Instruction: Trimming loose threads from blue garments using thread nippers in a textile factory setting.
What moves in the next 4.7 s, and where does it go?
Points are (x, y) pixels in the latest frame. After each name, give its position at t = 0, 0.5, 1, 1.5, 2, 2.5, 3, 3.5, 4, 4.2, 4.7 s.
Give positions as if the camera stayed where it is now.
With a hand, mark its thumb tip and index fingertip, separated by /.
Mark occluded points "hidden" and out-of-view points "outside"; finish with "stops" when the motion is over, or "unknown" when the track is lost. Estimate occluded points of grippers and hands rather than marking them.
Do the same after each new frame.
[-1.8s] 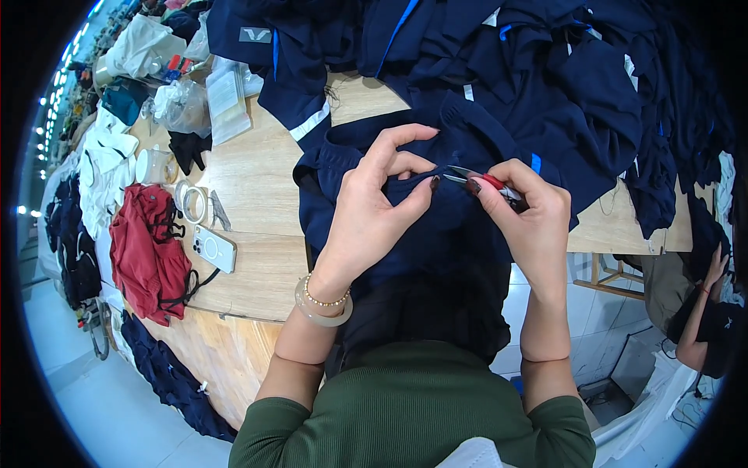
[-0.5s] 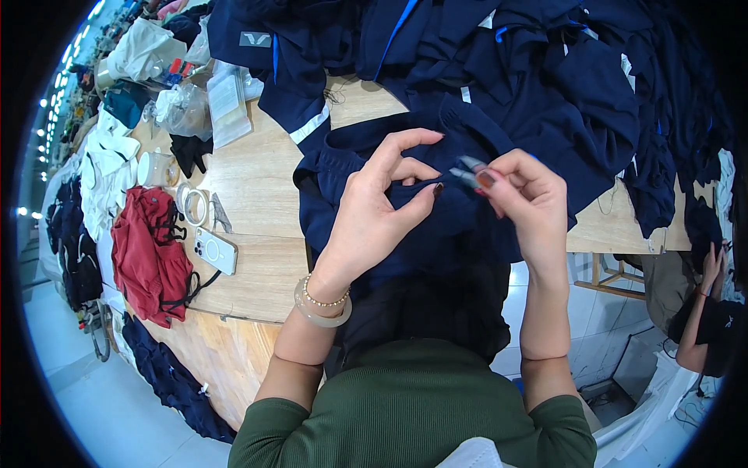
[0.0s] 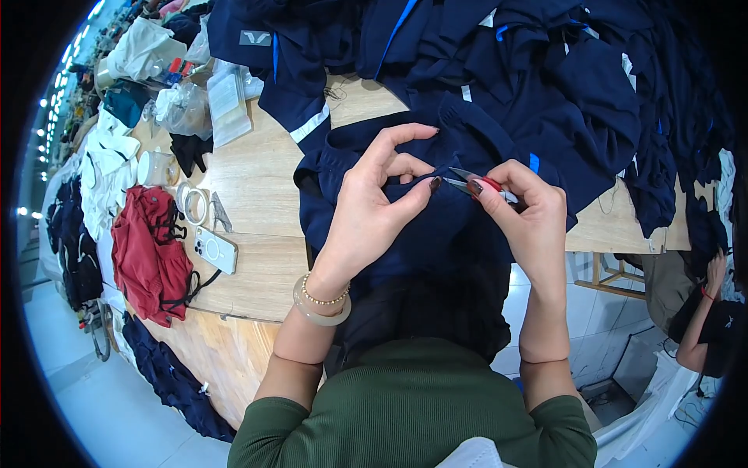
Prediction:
red-handled thread nippers: (484, 184) (488, 166) (478, 146) (475, 149) (452, 153) (451, 153) (466, 138) (451, 160) (618, 221) (660, 137) hidden
navy blue track pants: (423, 213) (422, 211) (417, 201) (414, 203) (411, 203) (411, 203) (412, 201) (418, 206) (405, 185) (413, 151) hidden
left hand: (430, 186)/(429, 136) (432, 182)/(437, 146) (400, 146)/(400, 144) (393, 136)/(398, 136) (402, 137)/(403, 137) (407, 138)/(405, 137) (374, 125)/(380, 126) (390, 206)/(395, 181) (266, 134)/(248, 120) (306, 107)/(267, 80) unknown
right hand: (475, 185)/(485, 190) (485, 166)/(483, 171) (475, 152)/(470, 151) (475, 157)/(477, 143) (451, 160)/(455, 144) (451, 161)/(454, 146) (469, 146)/(466, 132) (442, 169)/(432, 178) (604, 172)/(590, 137) (648, 107)/(621, 77) unknown

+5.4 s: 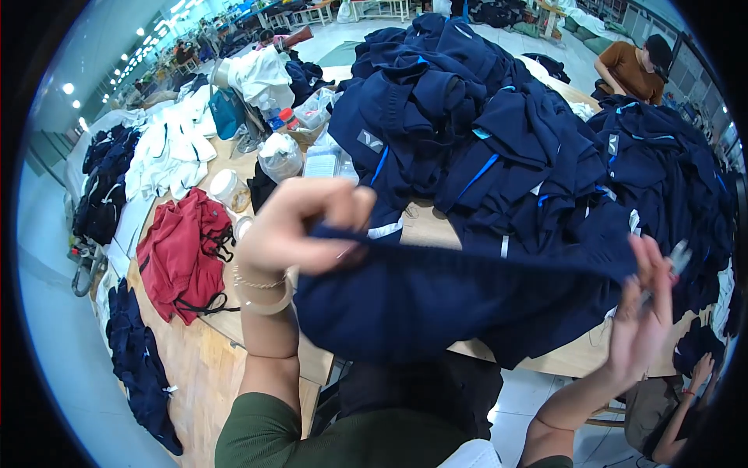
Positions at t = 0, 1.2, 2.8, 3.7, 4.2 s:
red-handled thread nippers: (666, 269) (530, 322) (524, 318) stops
left hand: (350, 249)/(323, 234) (442, 274)/(443, 275) (468, 289)/(469, 277) (440, 259)/(438, 255) (461, 296)/(462, 288)
right hand: (666, 278)/(644, 246) (520, 312)/(514, 301) (514, 309)/(507, 299) stops

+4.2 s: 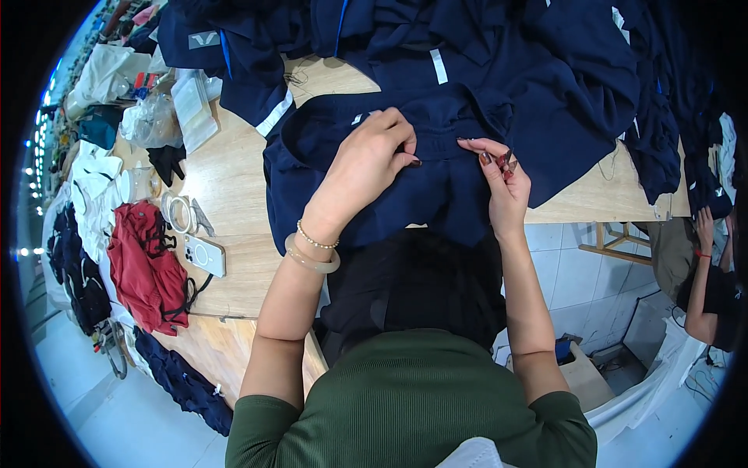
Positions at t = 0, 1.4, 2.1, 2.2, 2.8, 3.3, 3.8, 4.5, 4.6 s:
red-handled thread nippers: (504, 164) (458, 112) (478, 112) (486, 114) (487, 130) (475, 133) (445, 139) stops
left hand: (409, 157)/(403, 146) (420, 163)/(419, 160) (407, 150)/(410, 147) (406, 151)/(408, 148) (402, 142)/(403, 140) (401, 126)/(405, 122) (401, 126)/(402, 125) (402, 132)/(401, 130) (401, 132)/(398, 129)
right hand: (486, 153)/(472, 142) (476, 104)/(447, 122) (479, 110)/(457, 116) (488, 114)/(465, 119) (479, 139)/(482, 123) (473, 141)/(479, 128) (449, 145)/(457, 135) (455, 150)/(468, 143) (452, 146)/(467, 141)

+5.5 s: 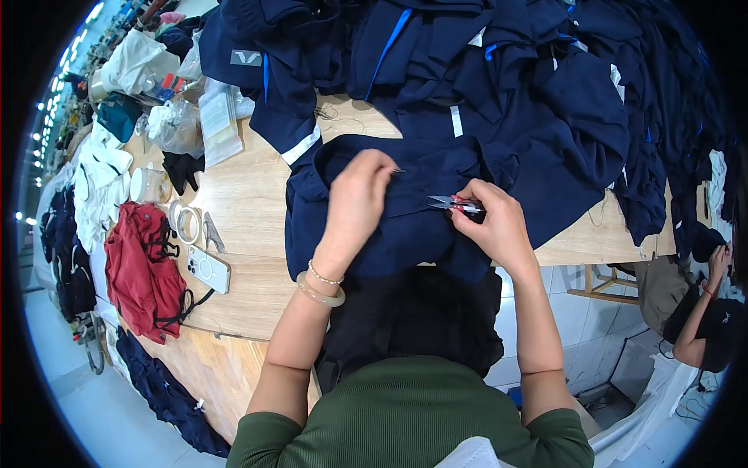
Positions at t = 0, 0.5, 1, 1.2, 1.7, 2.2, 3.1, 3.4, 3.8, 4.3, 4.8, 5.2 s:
red-handled thread nippers: (458, 205) (470, 195) (462, 202) (464, 201) (465, 201) (460, 199) (451, 197) (449, 194) (441, 191) (453, 217) (468, 211) (443, 188)
left hand: (384, 169)/(384, 166) (423, 205)/(422, 197) (371, 182)/(362, 169) (341, 176)/(342, 170) (415, 214)/(412, 202) (413, 200)/(409, 196) (409, 182)/(407, 184) (409, 181)/(408, 181) (414, 179)/(409, 178) (407, 190)/(404, 188) (413, 192)/(411, 189) (411, 178)/(413, 179)
right hand: (457, 212)/(470, 204) (462, 203)/(465, 185) (447, 211)/(454, 184) (450, 210)/(456, 184) (451, 210)/(456, 184) (450, 208)/(454, 181) (445, 202)/(463, 196) (442, 201)/(461, 193) (434, 197)/(453, 190) (449, 222)/(460, 215) (463, 218)/(471, 210) (431, 204)/(434, 184)

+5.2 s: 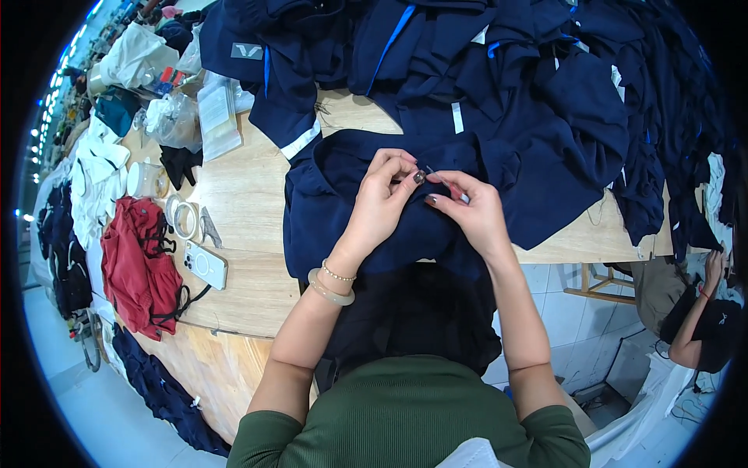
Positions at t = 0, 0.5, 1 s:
red-handled thread nippers: (444, 184) (461, 184) (469, 180)
left hand: (413, 173)/(415, 174) (420, 204)/(423, 187) (414, 178)/(416, 177)
right hand: (432, 200)/(436, 180) (443, 190)/(443, 189) (469, 181)/(478, 181)

